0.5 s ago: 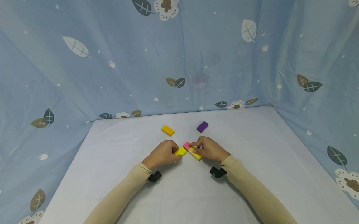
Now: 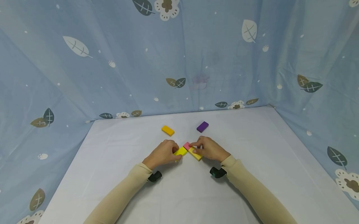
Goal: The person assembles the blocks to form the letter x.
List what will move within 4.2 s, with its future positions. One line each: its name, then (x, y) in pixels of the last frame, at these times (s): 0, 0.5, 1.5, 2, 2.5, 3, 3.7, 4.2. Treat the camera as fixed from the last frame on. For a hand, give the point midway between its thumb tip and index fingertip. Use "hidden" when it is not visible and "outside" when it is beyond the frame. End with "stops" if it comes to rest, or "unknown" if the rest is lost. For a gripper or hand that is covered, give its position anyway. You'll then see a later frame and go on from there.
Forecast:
left hand: (178, 156) (178, 157) (177, 157) (177, 158) (177, 158) (178, 157) (181, 151) (181, 145)

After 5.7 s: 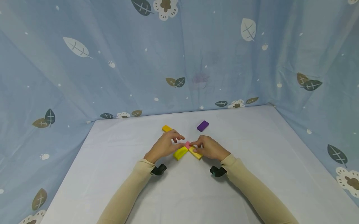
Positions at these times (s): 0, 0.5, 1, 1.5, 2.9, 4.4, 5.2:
right hand: (191, 149) (191, 149) (191, 149) (191, 149) (190, 149) (198, 132) (208, 120)

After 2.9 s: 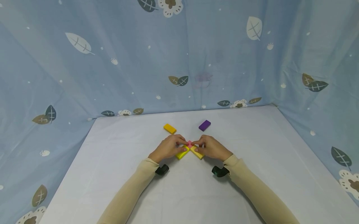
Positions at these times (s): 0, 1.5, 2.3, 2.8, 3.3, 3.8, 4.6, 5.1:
right hand: (192, 149) (201, 131) (211, 120) (212, 118) (212, 120) (209, 121) (206, 124) (205, 125)

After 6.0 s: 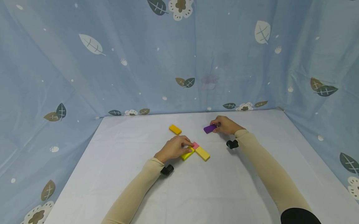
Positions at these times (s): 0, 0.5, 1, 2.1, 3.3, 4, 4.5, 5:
purple rectangular block: (210, 129) (211, 129) (210, 129) (209, 130) (206, 134) (204, 136) (203, 137) (202, 139)
right hand: (211, 129) (212, 129) (211, 129) (210, 131) (207, 134) (205, 136) (204, 138) (203, 140)

